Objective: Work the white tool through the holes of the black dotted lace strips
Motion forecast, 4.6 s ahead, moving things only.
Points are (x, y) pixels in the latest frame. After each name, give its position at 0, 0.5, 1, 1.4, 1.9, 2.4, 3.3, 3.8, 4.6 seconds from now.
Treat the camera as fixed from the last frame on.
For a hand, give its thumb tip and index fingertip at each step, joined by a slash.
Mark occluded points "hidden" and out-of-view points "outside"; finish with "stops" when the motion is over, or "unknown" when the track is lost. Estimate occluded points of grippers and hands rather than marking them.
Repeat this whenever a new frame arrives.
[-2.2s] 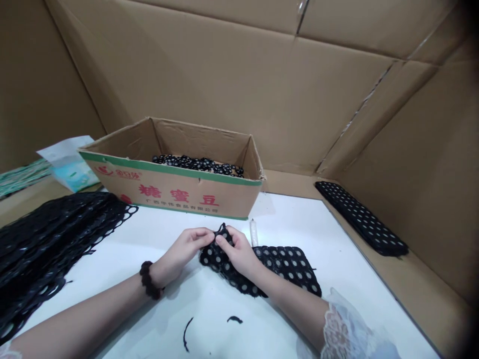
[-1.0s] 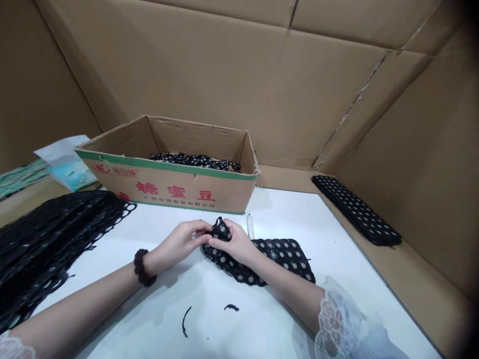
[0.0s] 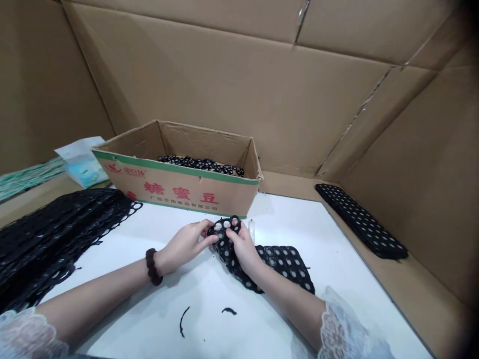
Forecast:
black dotted lace strip: (258, 265) (255, 266) (254, 270) (253, 274) (253, 276) (254, 273) (258, 267) stops
left hand: (218, 239)/(216, 233) (157, 145)/(162, 140) (231, 252)/(218, 243) (221, 233)/(211, 242) (225, 248)/(216, 255) (218, 238)/(211, 244) (190, 161)/(193, 153) (221, 234)/(207, 246) (215, 223)/(216, 235)
right hand: (227, 228)/(233, 226) (217, 235)/(222, 233) (231, 225)/(223, 240) (218, 247)/(224, 248) (220, 250)/(217, 252) (226, 239)/(225, 245) (235, 229)/(234, 232) (224, 242)/(227, 236) (230, 234)/(232, 231)

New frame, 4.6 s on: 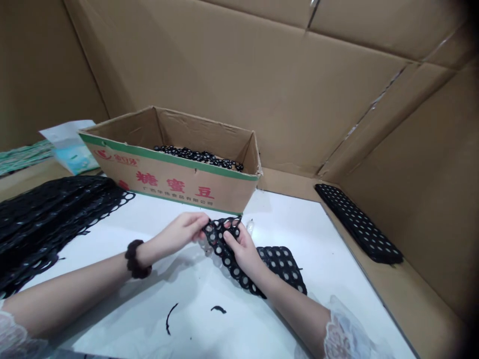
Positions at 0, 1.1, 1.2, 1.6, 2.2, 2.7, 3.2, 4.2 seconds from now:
left hand: (210, 219)/(210, 231) (214, 232)/(206, 244) (202, 213)/(198, 223) (192, 152)/(185, 144) (193, 174)/(191, 180) (226, 252)/(210, 231) (181, 146)/(179, 156) (180, 129)/(172, 112)
right hand: (225, 231)/(227, 228) (215, 245)/(218, 240) (212, 250)/(219, 240) (220, 235)/(228, 240) (217, 239)/(226, 242) (227, 226)/(228, 241) (229, 226)/(225, 241) (224, 233)/(228, 238)

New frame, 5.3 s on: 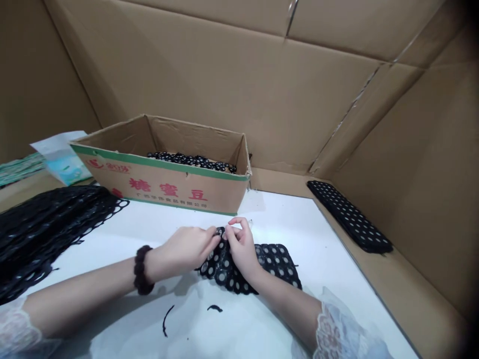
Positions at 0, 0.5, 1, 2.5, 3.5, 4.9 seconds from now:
black dotted lace strip: (245, 266) (245, 265) (246, 262) (248, 264) (227, 269) (221, 285)
left hand: (218, 237)/(211, 243) (191, 179)/(188, 181) (215, 193)/(202, 182) (197, 239)/(203, 250) (205, 220)/(201, 221) (195, 173)/(195, 168)
right hand: (227, 227)/(231, 226) (230, 224)/(232, 226) (238, 220)/(239, 222) (231, 227)/(230, 223) (211, 243)/(213, 240) (213, 245)/(211, 245)

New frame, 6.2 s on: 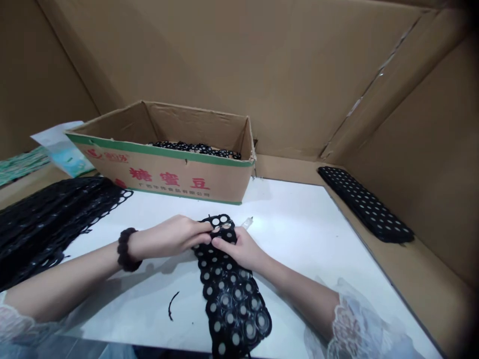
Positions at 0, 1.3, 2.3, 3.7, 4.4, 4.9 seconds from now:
black dotted lace strip: (230, 282) (218, 278) (206, 281) (208, 278) (215, 275) (217, 277)
left hand: (211, 237)/(206, 241) (185, 127)/(175, 96) (200, 199)/(204, 199) (193, 196)/(199, 188) (147, 144)/(150, 144) (203, 235)/(209, 225)
right hand: (213, 240)/(208, 235) (215, 242)/(212, 233) (215, 240)/(225, 252) (222, 234)/(219, 241) (217, 240)/(223, 239) (217, 236)/(223, 233)

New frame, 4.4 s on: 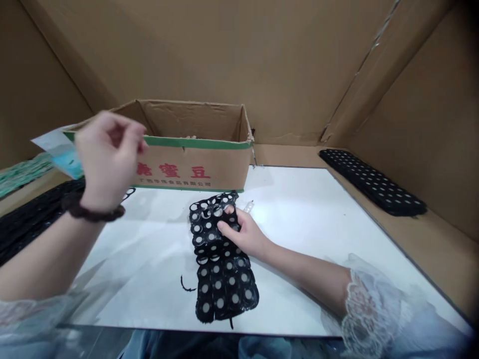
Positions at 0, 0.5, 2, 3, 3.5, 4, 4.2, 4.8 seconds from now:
black dotted lace strip: (221, 256) (223, 258) (215, 249) (215, 254) (215, 252) (211, 252) (217, 256) (212, 256)
left hand: (141, 126)/(145, 129) (206, 218)/(212, 209) (210, 203)/(215, 204) (216, 229)/(222, 217) (161, 107)/(160, 88) (208, 195)/(209, 202) (163, 117)/(155, 101) (187, 160)/(194, 168)
right hand: (220, 223)/(226, 222) (220, 219)/(226, 217) (221, 221)/(222, 229) (217, 224)/(216, 226) (219, 224)/(219, 222) (218, 224)/(219, 228) (218, 226)/(221, 226) (217, 225)/(220, 224)

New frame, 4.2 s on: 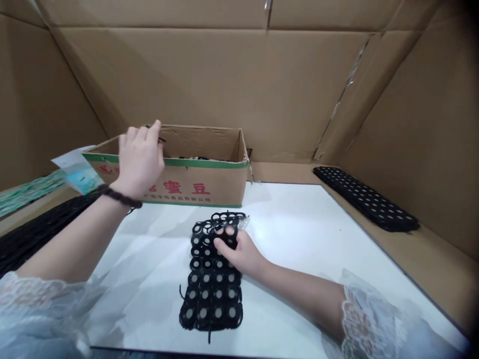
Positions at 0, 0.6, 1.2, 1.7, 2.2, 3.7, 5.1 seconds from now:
black dotted lace strip: (214, 271) (209, 271) (213, 260) (213, 255) (212, 253) (209, 257) (211, 253)
left hand: (170, 143)/(164, 130) (189, 179)/(194, 186) (215, 248)/(219, 227) (209, 238)/(224, 225) (156, 144)/(155, 132) (203, 206)/(208, 216) (209, 242)/(218, 224)

